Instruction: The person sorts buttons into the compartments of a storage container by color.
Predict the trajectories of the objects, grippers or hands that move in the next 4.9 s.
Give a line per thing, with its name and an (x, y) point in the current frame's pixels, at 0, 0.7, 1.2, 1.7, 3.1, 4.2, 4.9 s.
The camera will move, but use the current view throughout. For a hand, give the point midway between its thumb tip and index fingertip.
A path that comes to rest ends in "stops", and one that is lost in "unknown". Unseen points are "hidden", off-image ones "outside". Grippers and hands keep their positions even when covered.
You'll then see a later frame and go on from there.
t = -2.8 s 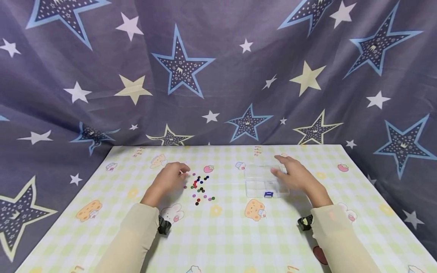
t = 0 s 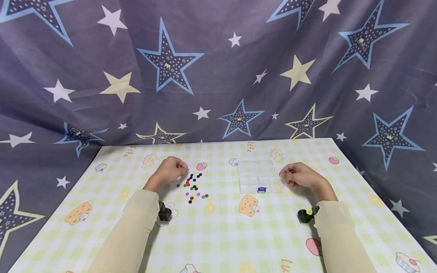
purple button: (188, 170) (206, 165) (223, 167) (239, 172) (244, 182) stops
left hand: (182, 170) (201, 165) (217, 166) (232, 170) (201, 168) (172, 185) (172, 186)

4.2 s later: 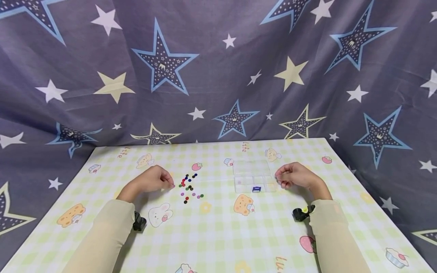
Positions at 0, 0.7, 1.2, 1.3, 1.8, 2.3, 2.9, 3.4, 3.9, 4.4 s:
purple button: (173, 186) (174, 186) (184, 181) (187, 180) (208, 175) (231, 175) (241, 179) hidden hidden hidden
left hand: (167, 185) (168, 186) (179, 180) (181, 179) (202, 175) (223, 177) (227, 175) (213, 177) (191, 185) (187, 193)

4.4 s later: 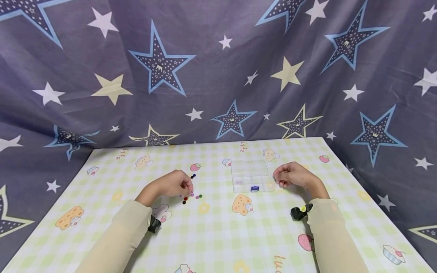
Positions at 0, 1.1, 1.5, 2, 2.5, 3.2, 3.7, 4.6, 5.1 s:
purple button: (193, 195) (193, 195) (195, 192) (203, 183) (218, 178) (231, 174) (238, 179) hidden hidden
left hand: (185, 193) (186, 195) (188, 192) (198, 183) (211, 178) (224, 175) (229, 175) (204, 182) (192, 191)

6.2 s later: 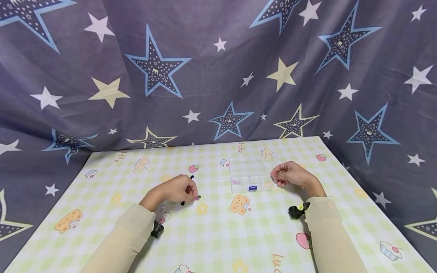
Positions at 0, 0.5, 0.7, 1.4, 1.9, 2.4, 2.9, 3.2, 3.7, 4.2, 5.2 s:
purple button: (197, 198) (198, 198) (198, 198) (199, 200) (198, 201) (204, 194) (220, 183) (227, 179) (234, 177) stops
left hand: (190, 197) (193, 198) (193, 198) (193, 200) (191, 200) (198, 193) (213, 182) (219, 178) (226, 176) (224, 174) (172, 186)

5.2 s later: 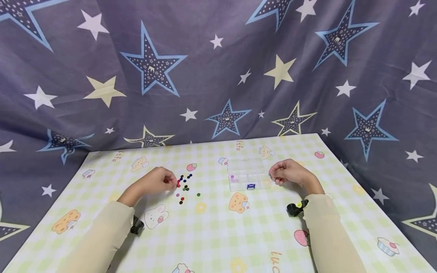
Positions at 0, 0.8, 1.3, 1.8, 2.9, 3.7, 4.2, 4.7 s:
purple button: (178, 195) (178, 195) (178, 194) (177, 193) (182, 197) (201, 180) (218, 173) (229, 173)
left hand: (170, 185) (171, 195) (172, 195) (171, 195) (174, 195) (195, 181) (211, 174) (221, 173)

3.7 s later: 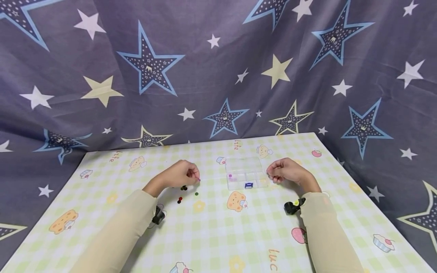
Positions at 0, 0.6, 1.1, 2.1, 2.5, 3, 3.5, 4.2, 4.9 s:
purple button: (199, 180) (216, 173) (227, 172) (229, 176) (229, 176) (229, 176) (229, 176) (229, 176) hidden
dark blue button: (189, 175) (189, 175) (189, 175) (189, 175) (189, 175) (189, 175) (188, 177) (209, 172) (232, 179)
left hand: (193, 180) (209, 173) (220, 172) (195, 165) (184, 170) (183, 174) (183, 174) (203, 169) (224, 176)

